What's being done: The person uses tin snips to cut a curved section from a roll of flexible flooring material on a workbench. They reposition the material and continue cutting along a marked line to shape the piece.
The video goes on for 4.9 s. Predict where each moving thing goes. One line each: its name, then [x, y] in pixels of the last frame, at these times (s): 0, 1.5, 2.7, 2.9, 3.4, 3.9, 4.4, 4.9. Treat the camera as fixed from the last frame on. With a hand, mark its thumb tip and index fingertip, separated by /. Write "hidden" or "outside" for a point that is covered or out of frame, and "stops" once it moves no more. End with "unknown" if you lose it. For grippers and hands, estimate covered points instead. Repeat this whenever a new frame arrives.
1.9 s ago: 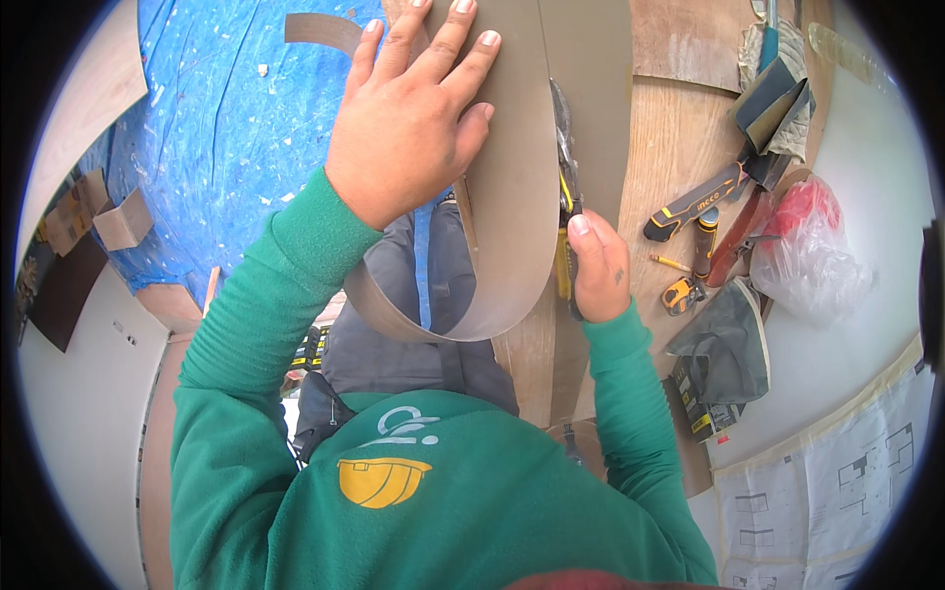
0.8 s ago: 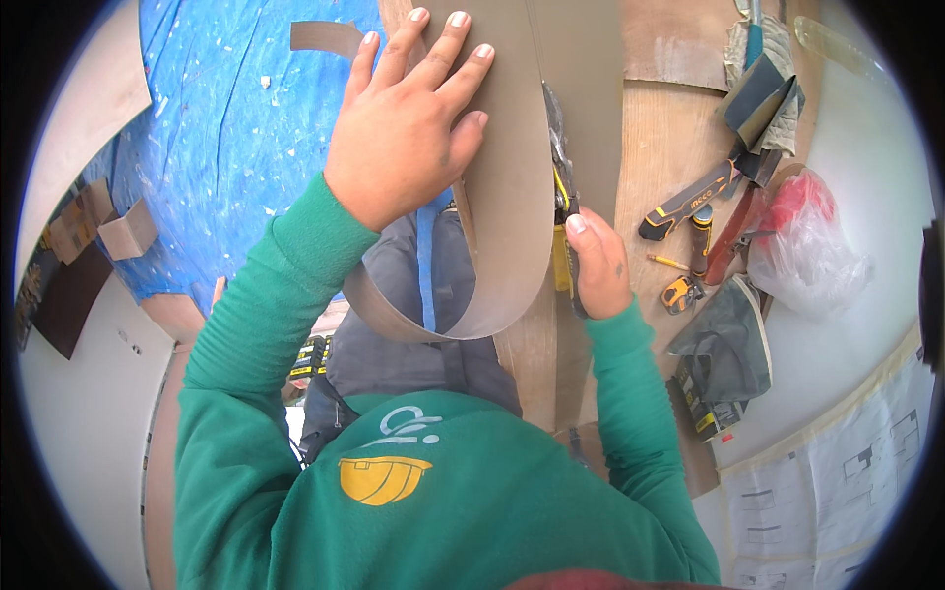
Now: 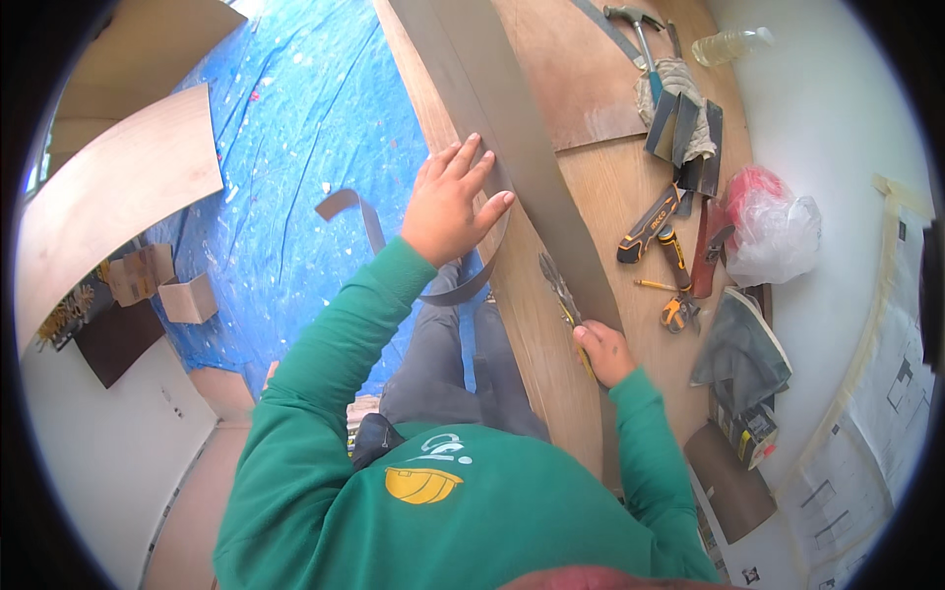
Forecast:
long wood-grain laminate strip: [502, 147] [543, 167] [551, 167] [548, 168] hidden hidden hidden [530, 158]
yellow-handled tin snips: [569, 307] [567, 485] [587, 488] [591, 483] [614, 470] [673, 443] [710, 481] [710, 481]
left hand: [504, 197]/[485, 156] [524, 157]/[513, 114] [520, 149]/[518, 103] [516, 148]/[516, 102] unknown
right hand: [575, 328]/[577, 344] [530, 446]/[523, 459] [538, 433]/[541, 442] [536, 429]/[559, 431] [538, 416]/[596, 409] [583, 394]/[639, 373] [677, 269]/[694, 271] [688, 265]/[705, 263]

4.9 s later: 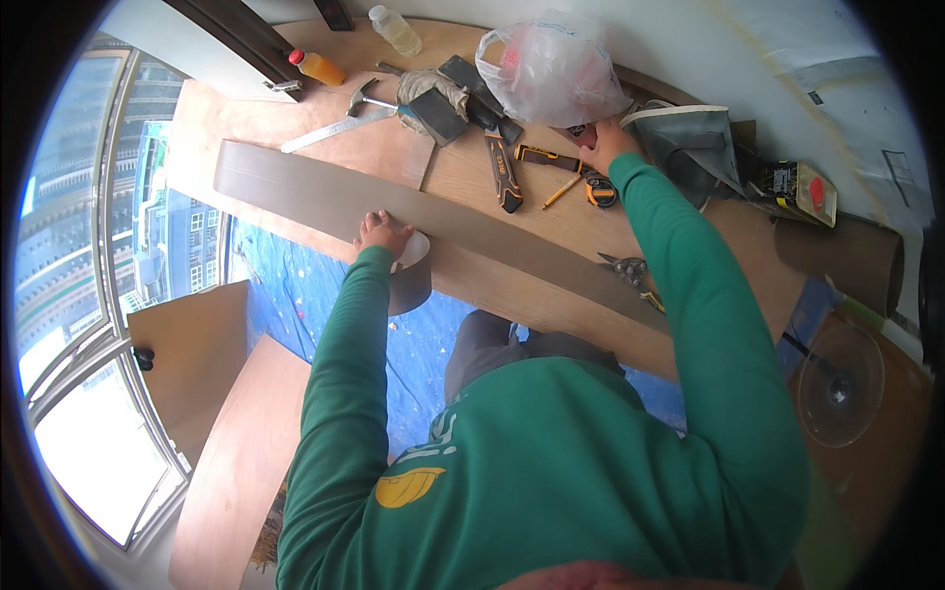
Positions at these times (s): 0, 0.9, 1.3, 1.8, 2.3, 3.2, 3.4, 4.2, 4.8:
long wood-grain laminate strip: [422, 218] [422, 215] [397, 246] stops
reddish-brown wooden hand plane: [579, 133] [604, 238] [606, 232] [595, 233] [572, 199] [550, 189] [555, 191] [572, 185] [668, 225]
left hand: [410, 229]/[379, 211] [397, 204]/[376, 187] [526, 217]/[525, 195] [582, 203]/[595, 197] [540, 129]/[545, 129] [555, 214]/[556, 204] [561, 202]/[554, 196] [502, 207]/[498, 206] [464, 137]/[464, 139]
right hand: [580, 147]/[597, 127] [599, 284]/[621, 269] [609, 276]/[641, 245] [584, 261]/[614, 232] [575, 242]/[603, 206] [567, 236]/[591, 201] [567, 235]/[591, 198] [586, 235]/[597, 207] [660, 252]/[684, 241]

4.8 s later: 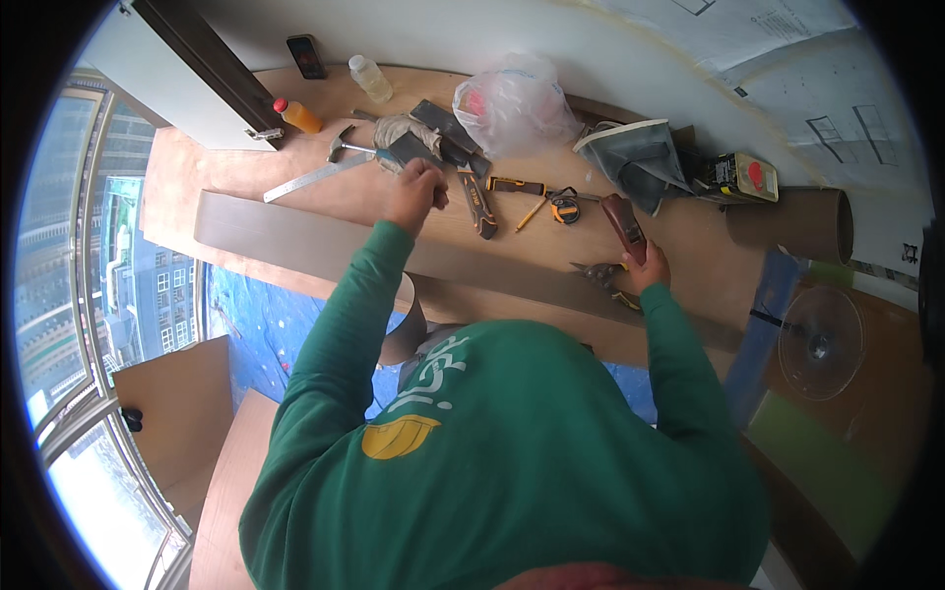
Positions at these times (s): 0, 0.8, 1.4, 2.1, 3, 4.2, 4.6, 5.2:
long wood-grain laminate strip: [421, 255] [421, 255] [421, 255] [421, 255] [421, 255] [423, 263] [410, 264] [401, 267]
reddish-brown wooden hand plane: [625, 229] [635, 267] [631, 267] [626, 275] [547, 116] [559, 129] stops
translucent plastic bag with red contents: [514, 111] [542, 108] [523, 99] [522, 109] [511, 105] stops
left hand: [436, 175]/[437, 177] [552, 86]/[556, 81] [543, 117]/[538, 97] [547, 131]/[546, 118] [387, 261]/[375, 244] [428, 289]/[376, 255] [428, 269]/[376, 252] [401, 279]/[381, 267]
right hand: [622, 254]/[642, 241] [627, 301]/[644, 290] [628, 300]/[643, 289] [622, 308]/[636, 297] [532, 132]/[551, 114] [618, 311]/[624, 249] [625, 305]/[627, 247] [633, 299]/[636, 259]

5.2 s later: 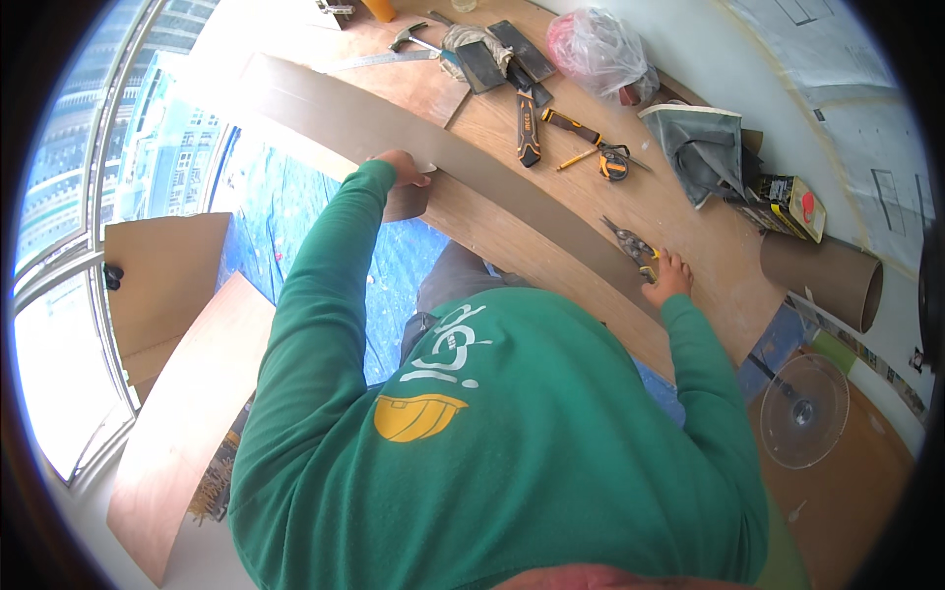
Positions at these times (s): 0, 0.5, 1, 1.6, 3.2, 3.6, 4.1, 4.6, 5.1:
long wood-grain laminate strip: [436, 150] [415, 150] [406, 152] [412, 153] [433, 177] [441, 174] [430, 167] stops
yellow-handled tin snips: [636, 248] [627, 244] [561, 238] [496, 216] [445, 183] [447, 179] [435, 172] stops
left hand: [426, 184]/[409, 169] [435, 201]/[387, 166] [380, 203]/[378, 227] [414, 211]/[374, 166] [438, 208]/[434, 178] stops
right hand: [650, 287]/[665, 249] [640, 278]/[650, 263] [580, 268]/[584, 249] [519, 252]/[527, 229] [496, 219]/[509, 216] [500, 216]/[510, 211] [489, 209]/[500, 211] [487, 203]/[498, 203] [489, 203]/[501, 203]

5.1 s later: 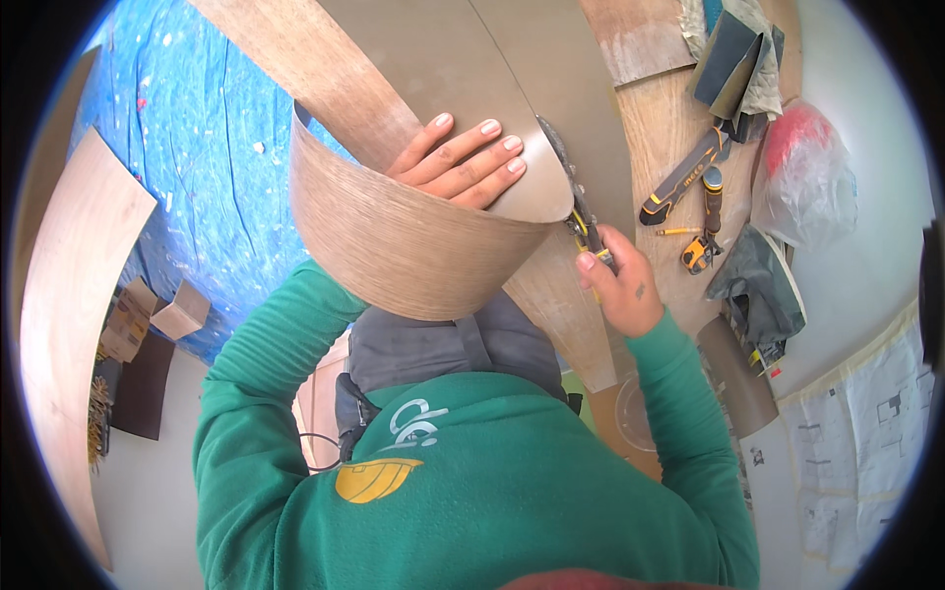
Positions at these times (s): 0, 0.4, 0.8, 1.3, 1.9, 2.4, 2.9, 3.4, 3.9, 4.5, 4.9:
long wood-grain laminate strip: [520, 130] [516, 128] [516, 125] [513, 127] [511, 126] [510, 126] [507, 124] [506, 121] [504, 118] stops
yellow-handled tin snips: [582, 217] [584, 214] [583, 212] [585, 213] [584, 211] [586, 210] [586, 208] [587, 207] [587, 204] [587, 199] [584, 195]
left hand: [494, 211]/[520, 160] [488, 206]/[510, 159] [499, 212]/[516, 165] [492, 214]/[518, 160] [495, 214]/[515, 170] [497, 215]/[515, 170] [495, 216]/[513, 173] stops
right hand: [576, 256]/[578, 242] [577, 253]/[576, 237] [576, 252]/[578, 240] [577, 253]/[581, 244] [575, 253]/[576, 236] [574, 254]/[576, 242] [574, 250]/[577, 236] [577, 251]/[581, 236] [574, 245]/[577, 231] [572, 240]/[574, 226] [571, 236]/[573, 226]

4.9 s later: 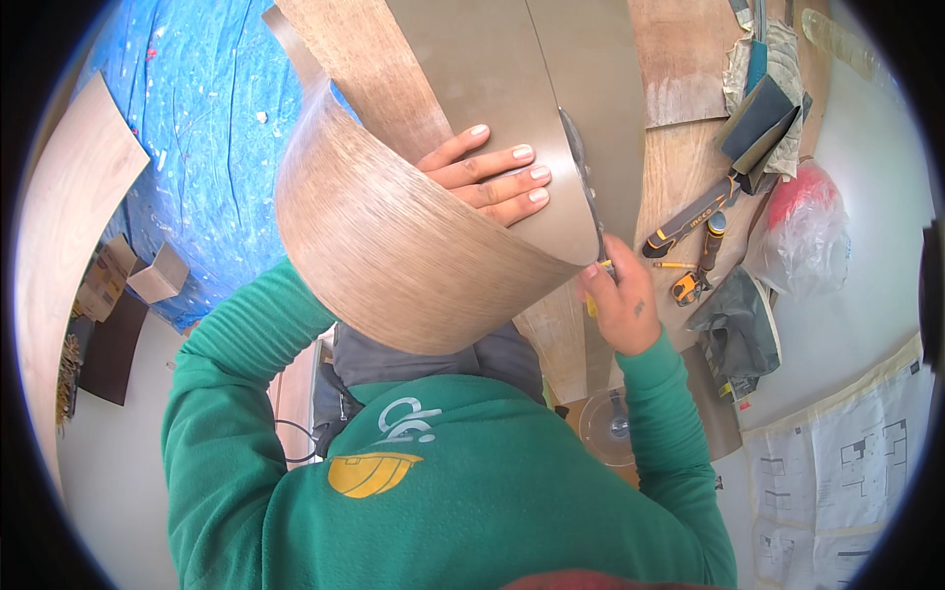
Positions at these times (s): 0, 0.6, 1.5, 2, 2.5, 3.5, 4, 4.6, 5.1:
long wood-grain laminate strip: [534, 133] [534, 131] [531, 127] [531, 126] [527, 124] [526, 105] [527, 101] stops
yellow-handled tin snips: [596, 221] [596, 217] [594, 208] [596, 208] [593, 205] [584, 192] [586, 190] stops
left hand: [512, 231]/[534, 198] [511, 237]/[533, 196] [496, 226]/[536, 202] [508, 243]/[535, 206] [504, 238]/[535, 203] [464, 175]/[502, 134] [459, 174]/[497, 136] unknown
right hand: [579, 261]/[580, 249] [579, 254]/[580, 243] [575, 245]/[579, 226] [577, 245]/[581, 229] [576, 240]/[579, 231] [574, 238]/[577, 230] [573, 237]/[576, 221] [577, 234]/[581, 226] [576, 228]/[579, 219]

